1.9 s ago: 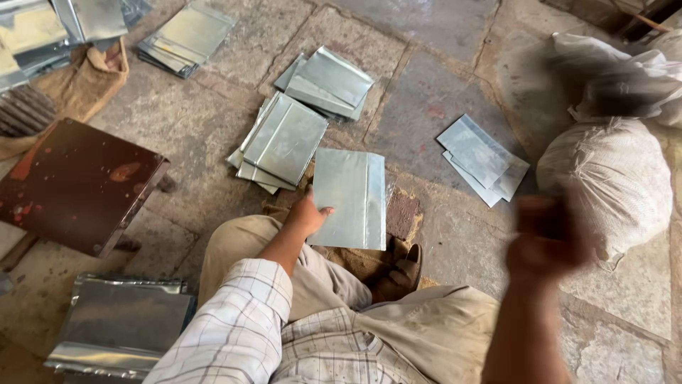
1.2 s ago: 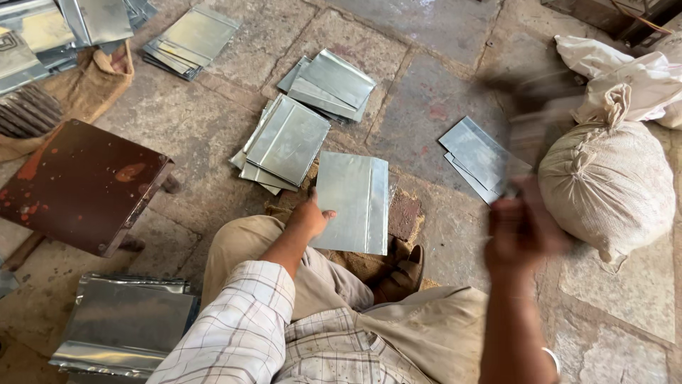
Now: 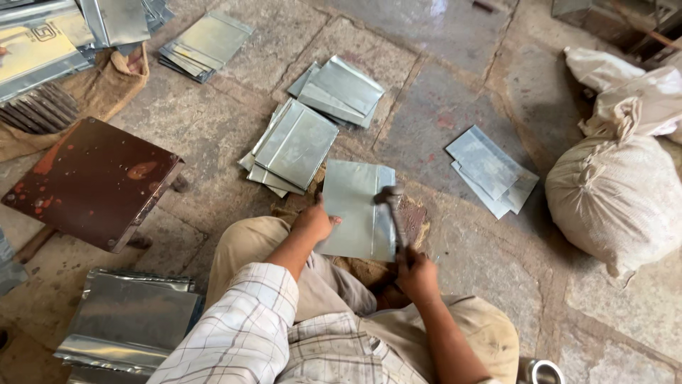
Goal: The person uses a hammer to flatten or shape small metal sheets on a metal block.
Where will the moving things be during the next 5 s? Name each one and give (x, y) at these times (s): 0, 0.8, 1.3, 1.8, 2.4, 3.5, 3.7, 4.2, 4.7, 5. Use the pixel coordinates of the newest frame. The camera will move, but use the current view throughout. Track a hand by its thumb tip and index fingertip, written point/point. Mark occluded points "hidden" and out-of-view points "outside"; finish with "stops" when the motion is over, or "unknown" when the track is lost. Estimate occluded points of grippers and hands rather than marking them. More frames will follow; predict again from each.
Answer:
ball-peen hammer: (399, 224) (410, 206) (603, 300) (622, 137) (472, 148) (537, 214) (406, 198) (462, 165) (428, 243) (420, 249)
left hand: (340, 216)/(317, 190) (339, 220)/(318, 190) (340, 222)/(318, 195) (340, 221)/(319, 195) (337, 220)/(318, 194) (336, 221)/(317, 197) (337, 222)/(317, 196) (336, 222)/(317, 197) (333, 205)/(322, 209) (324, 207)/(323, 209)
right hand: (408, 247)/(413, 241) (416, 232)/(419, 232) (477, 244)/(482, 232) (592, 197)/(575, 197) (468, 192)/(475, 207) (476, 220)/(476, 218) (415, 223)/(418, 215) (439, 199)/(443, 192) (424, 268)/(426, 265) (410, 278)/(417, 275)

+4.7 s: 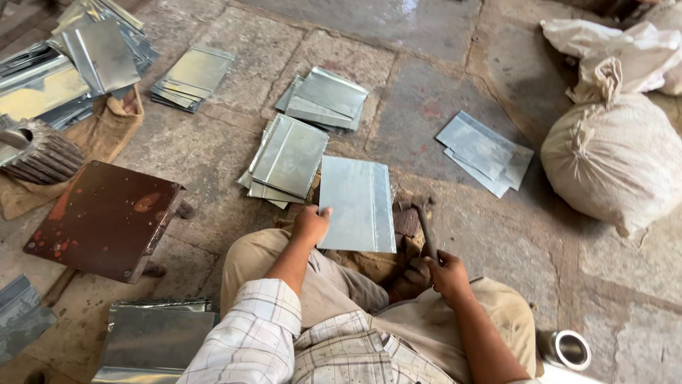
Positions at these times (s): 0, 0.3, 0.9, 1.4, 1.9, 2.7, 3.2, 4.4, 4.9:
ball-peen hammer: (426, 231) (421, 238) (416, 236) (417, 237) (424, 243) (431, 258) (428, 256) (418, 241) (416, 237)
small seamed metal sheet: (356, 204) (351, 204) (481, 152) stops
small seamed metal sheet: (290, 156) (290, 156) (290, 156) (290, 156) (289, 161) (287, 170) (285, 166) (339, 165) (349, 190)
left hand: (330, 209)/(320, 215) (321, 212)/(321, 214) (409, 189)/(408, 184) (275, 190)/(279, 194) (266, 181)/(270, 191) (260, 191)/(246, 203) (254, 189)/(248, 201) (356, 190)/(357, 189) (366, 230)/(364, 215)
right hand: (426, 256)/(428, 253) (415, 268)/(422, 265) (408, 268)/(415, 263) (408, 274)/(421, 257) (418, 276)/(427, 267) (420, 287)/(427, 284) (417, 283)/(425, 282) (405, 267)/(414, 268) (414, 264)/(419, 255)

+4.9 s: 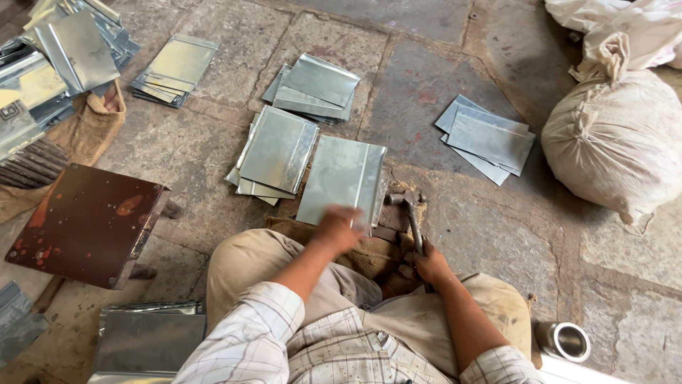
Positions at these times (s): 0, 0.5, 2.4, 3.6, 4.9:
ball-peen hammer: (415, 227) (417, 224) (585, 177) (414, 203) (469, 217)
small seamed metal sheet: (342, 183) (346, 179) (327, 173) (336, 178) (337, 188)
left hand: (362, 224)/(359, 209) (323, 181)/(310, 180) (310, 183)/(297, 177) (316, 185)/(303, 170) (316, 191)/(302, 178)
right hand: (413, 255)/(418, 246) (411, 248)/(415, 249) (539, 190)/(526, 188) (416, 244)/(420, 243) (426, 231)/(428, 229)

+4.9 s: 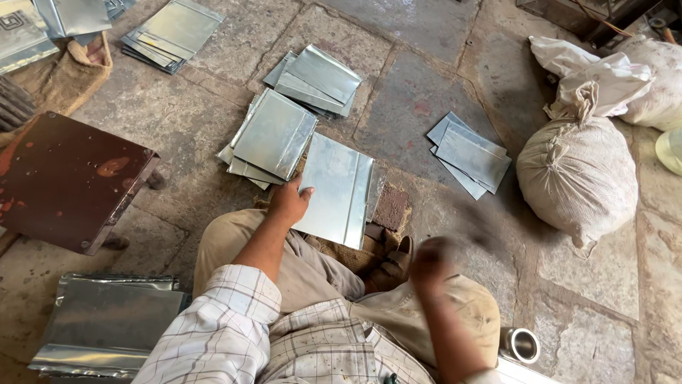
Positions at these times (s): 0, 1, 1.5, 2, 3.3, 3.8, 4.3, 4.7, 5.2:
ball-peen hammer: (464, 235) (418, 197) (545, 271) (582, 161) (426, 183) (394, 198) (405, 228) (398, 235) (403, 231)
small seamed metal sheet: (332, 190) (333, 197) (331, 201) (331, 201) (328, 202) (328, 204) (337, 195) (347, 202) (327, 186)
left hand: (311, 189)/(298, 174) (311, 197)/(302, 182) (314, 194)/(292, 183) (313, 194)/(293, 184) (310, 194)/(292, 187) (310, 197)/(291, 191) (311, 179)/(309, 189) (308, 172)/(316, 160) (304, 181)/(292, 191)
right hand: (420, 243)/(423, 241) (410, 237)/(417, 240) (448, 219)/(453, 218) (532, 199)/(524, 198) (422, 218)/(424, 216) (402, 215)/(406, 218) (392, 249)/(392, 260) (396, 240)/(392, 240) (397, 241)/(392, 243)

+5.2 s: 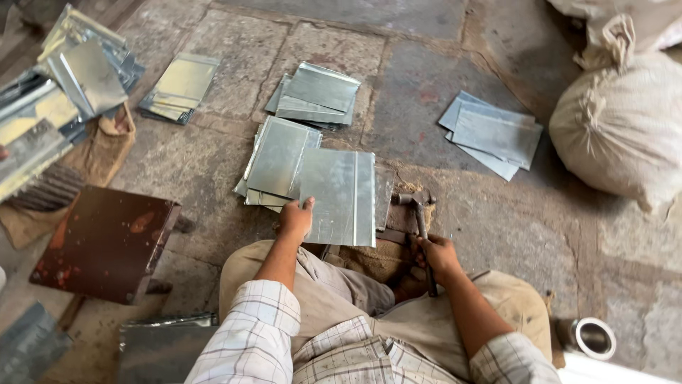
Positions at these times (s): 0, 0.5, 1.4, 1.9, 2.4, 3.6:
ball-peen hammer: (422, 226) (579, 183) (454, 199) (528, 146) (443, 146) (397, 225)
small seamed metal sheet: (337, 197) (325, 180) (329, 177) (330, 176) (332, 177) (337, 180)
left hand: (313, 198)/(306, 209) (314, 190)/(299, 196) (320, 189)/(303, 197) (321, 188)/(304, 198) (324, 188)/(305, 196) (330, 189)/(308, 196)
right hand: (418, 238)/(414, 241) (562, 194)/(544, 189) (433, 219)/(428, 218) (483, 178)/(485, 178) (443, 176)/(460, 190) (411, 231)/(412, 223)

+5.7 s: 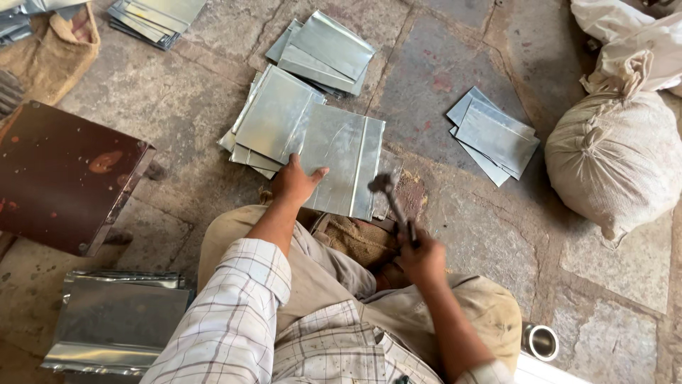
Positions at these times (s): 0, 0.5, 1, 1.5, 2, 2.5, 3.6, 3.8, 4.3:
ball-peen hammer: (395, 208) (594, 290) (614, 160) (417, 203) (446, 234) (627, 244) (402, 207) (525, 156) (413, 199)
small seamed metal sheet: (340, 162) (345, 167) (348, 173) (346, 171) (344, 175) (343, 175) (339, 180) stops
right hand: (406, 229)/(410, 221) (459, 237)/(473, 223) (578, 213)/(568, 213) (420, 234)/(428, 223) (424, 244)/(431, 228) (569, 254)/(579, 235) (413, 231)/(420, 219) (506, 208)/(509, 203) (418, 225)/(422, 225)

